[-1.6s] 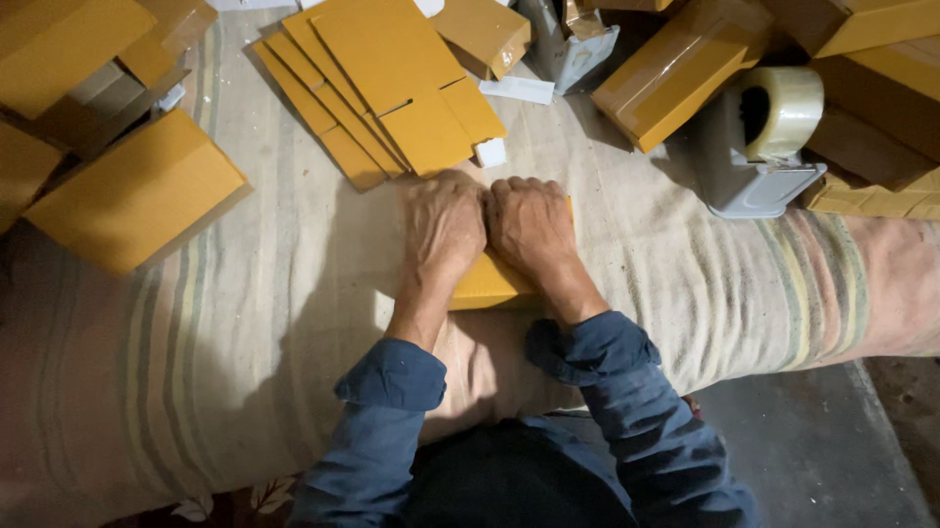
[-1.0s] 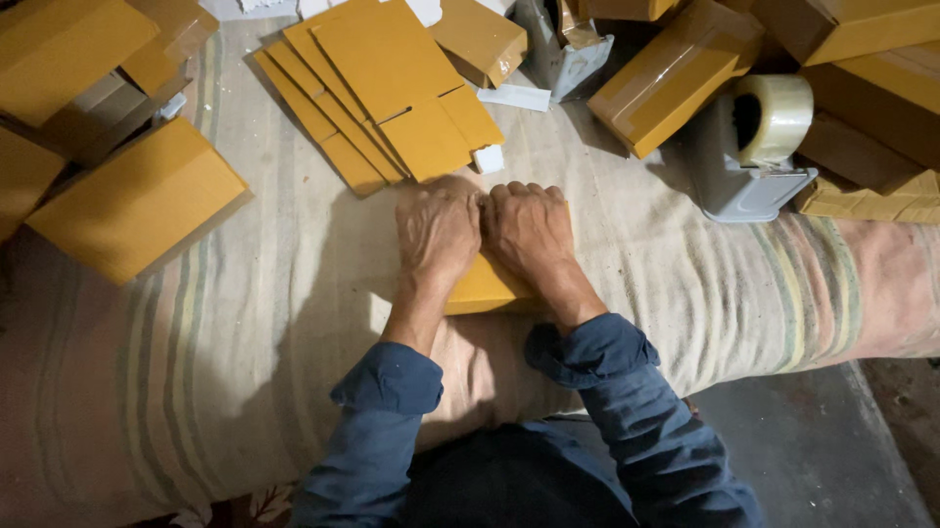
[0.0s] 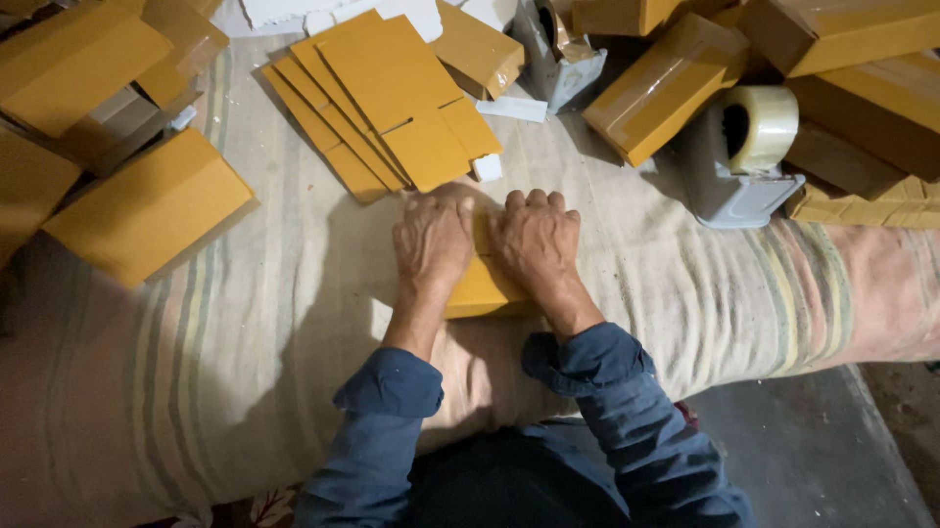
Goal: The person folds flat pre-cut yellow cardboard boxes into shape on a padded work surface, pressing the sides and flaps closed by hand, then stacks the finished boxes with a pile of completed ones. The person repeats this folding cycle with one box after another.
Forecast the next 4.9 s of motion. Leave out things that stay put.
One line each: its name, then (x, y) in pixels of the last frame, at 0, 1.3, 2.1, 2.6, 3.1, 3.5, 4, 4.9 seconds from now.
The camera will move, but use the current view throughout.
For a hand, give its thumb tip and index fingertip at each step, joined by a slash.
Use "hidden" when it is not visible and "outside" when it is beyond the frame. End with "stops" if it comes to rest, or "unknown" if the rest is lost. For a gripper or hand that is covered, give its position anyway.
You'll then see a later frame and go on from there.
left hand: (469, 202)/(452, 217) (474, 257)/(473, 211) (465, 283)/(449, 230) (456, 321)/(429, 233) (461, 317)/(434, 234) (465, 300)/(460, 229) (471, 283)/(472, 228) (441, 243)/(402, 211)
right hand: (499, 210)/(518, 214) (483, 236)/(495, 193) (493, 311)/(520, 218) (524, 310)/(537, 221) (526, 308)/(537, 228) (504, 284)/(496, 231) (493, 291)/(490, 234) (515, 245)/(556, 201)

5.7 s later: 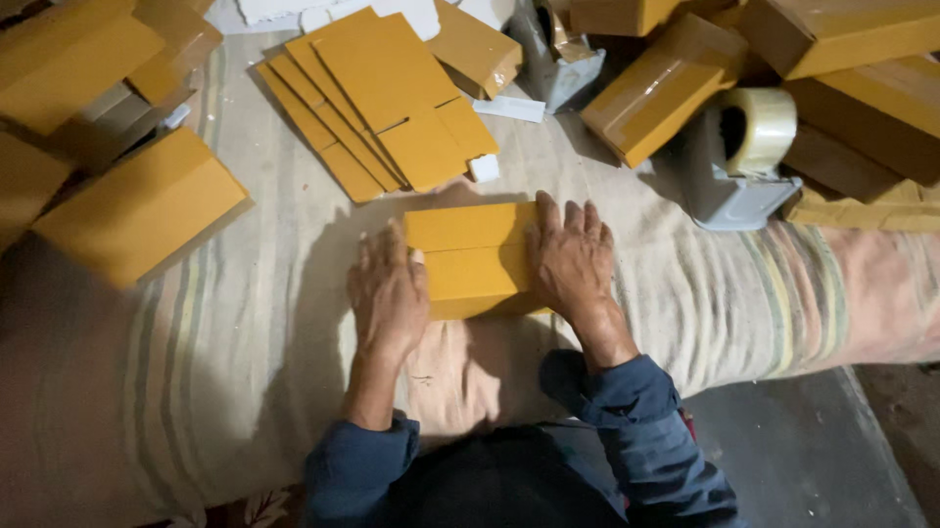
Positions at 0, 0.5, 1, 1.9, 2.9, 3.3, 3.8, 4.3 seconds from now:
left hand: (422, 257)/(390, 223) (462, 228)/(443, 191) (453, 233)/(429, 197) (471, 229)/(445, 199) (462, 219)/(437, 211) (466, 225)/(436, 213) (454, 225)/(432, 209) (462, 231)/(434, 219)
right hand: (530, 231)/(548, 194) (509, 222)/(529, 194) (506, 228)/(522, 200) (498, 225)/(517, 201) (506, 225)/(524, 205) (515, 225)/(523, 204) (511, 233)/(517, 200) (502, 235)/(520, 203)

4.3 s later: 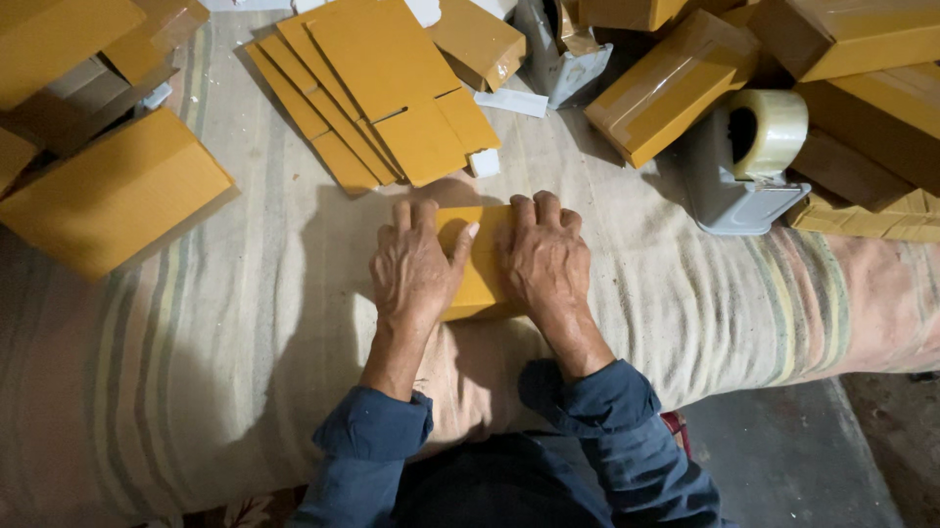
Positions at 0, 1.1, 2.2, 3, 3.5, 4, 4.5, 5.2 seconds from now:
left hand: (459, 228)/(430, 215) (446, 226)/(427, 207) (433, 234)/(427, 206) (444, 235)/(440, 214) (489, 216)/(491, 207) (478, 223)/(481, 199) (472, 239)/(468, 194) (445, 299)/(462, 220)
right hand: (501, 234)/(521, 201) (506, 232)/(520, 204) (442, 227)/(459, 211) (485, 215)/(498, 209) (506, 219)/(512, 207) (502, 217)/(508, 211) (493, 215)/(505, 210) (458, 314)/(478, 212)

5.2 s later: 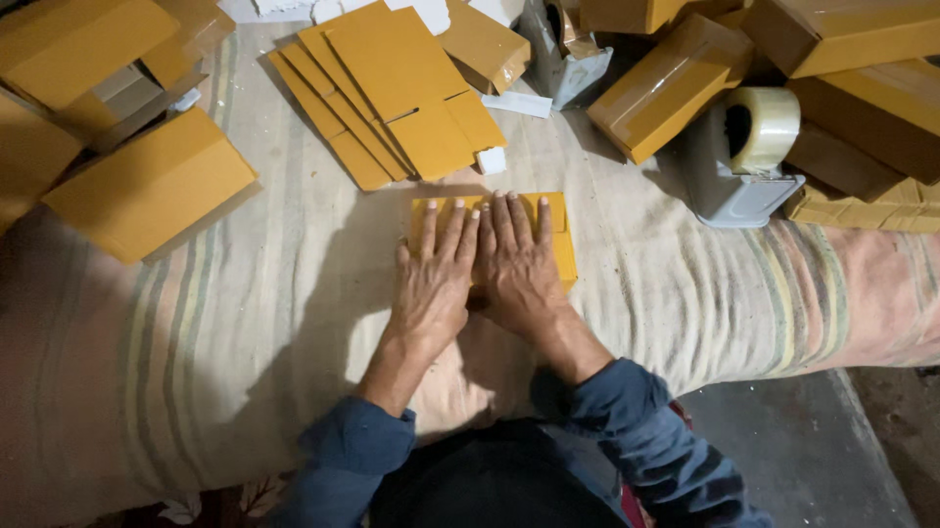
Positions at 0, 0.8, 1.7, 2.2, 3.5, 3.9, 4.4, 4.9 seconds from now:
left hand: (453, 293)/(470, 215) (469, 281)/(469, 215) (472, 199)/(457, 197) (462, 199)/(436, 198) (483, 223)/(451, 197) (479, 222)/(447, 208) (475, 218)/(449, 207) (470, 218)/(450, 203)
right hand: (466, 306)/(485, 208) (493, 297)/(508, 213) (490, 210)/(499, 198) (481, 220)/(528, 184) (519, 220)/(524, 192) (496, 220)/(526, 205) stops

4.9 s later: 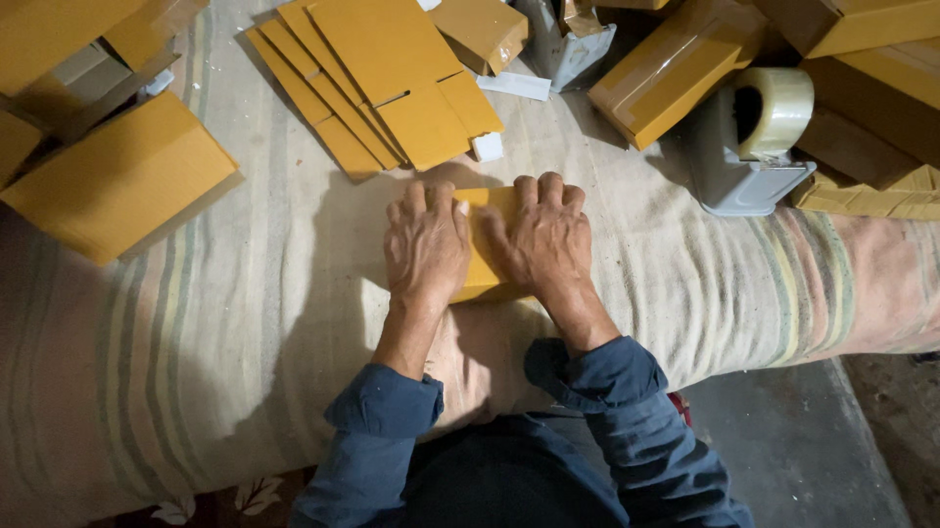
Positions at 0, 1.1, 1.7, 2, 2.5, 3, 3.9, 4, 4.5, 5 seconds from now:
left hand: (465, 208)/(445, 192) (459, 207)/(442, 188) (460, 211)/(441, 189) (471, 213)/(441, 191) (460, 211)/(439, 188) (460, 212)/(411, 180) (433, 302)/(423, 230) (429, 328)/(415, 239) (424, 250)/(390, 198) (420, 262)/(417, 227)
right hand: (498, 210)/(524, 185) (505, 204)/(520, 186) (504, 205)/(521, 186) (507, 204)/(521, 186) (497, 211)/(522, 187) (509, 207)/(550, 167) (524, 293)/(522, 222) (526, 307)/(521, 238) (530, 247)/(561, 193) (518, 250)/(543, 205)

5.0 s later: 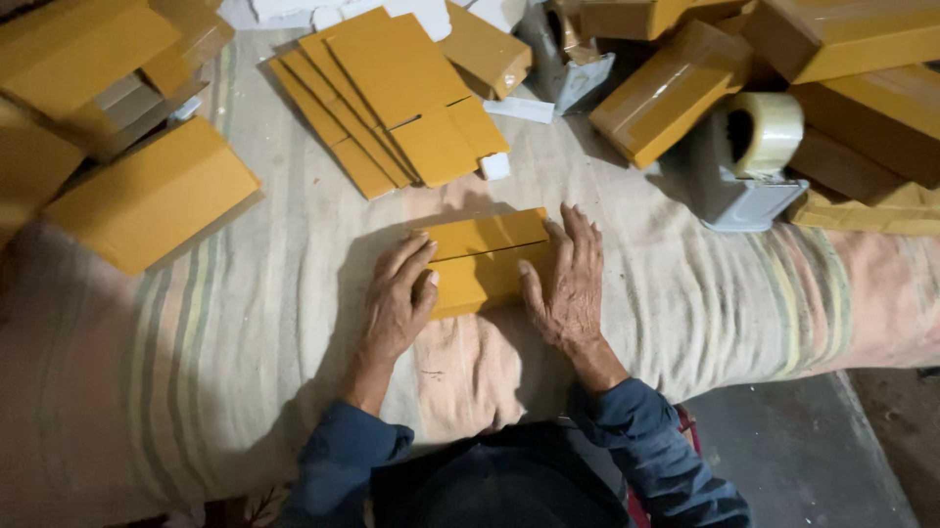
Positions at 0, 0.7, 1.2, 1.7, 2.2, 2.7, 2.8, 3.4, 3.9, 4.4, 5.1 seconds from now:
left hand: (429, 277)/(426, 243) (462, 253)/(438, 223) (426, 226)/(417, 230) (465, 229)/(454, 224) (433, 226)/(426, 233) (430, 222)/(424, 225) (425, 221)/(421, 224) (453, 217)/(443, 226) (471, 222)/(459, 226) (454, 219)/(440, 226) (451, 221)/(441, 225)
right hand: (524, 266)/(547, 221) (489, 237)/(502, 204) (490, 233)/(501, 218) (497, 230)/(508, 218) (455, 233)/(464, 229) (442, 231)/(451, 233) (432, 231)/(444, 233) (461, 222)/(472, 220) (497, 214)/(504, 212) (498, 214)/(507, 214) (458, 228)/(470, 223)

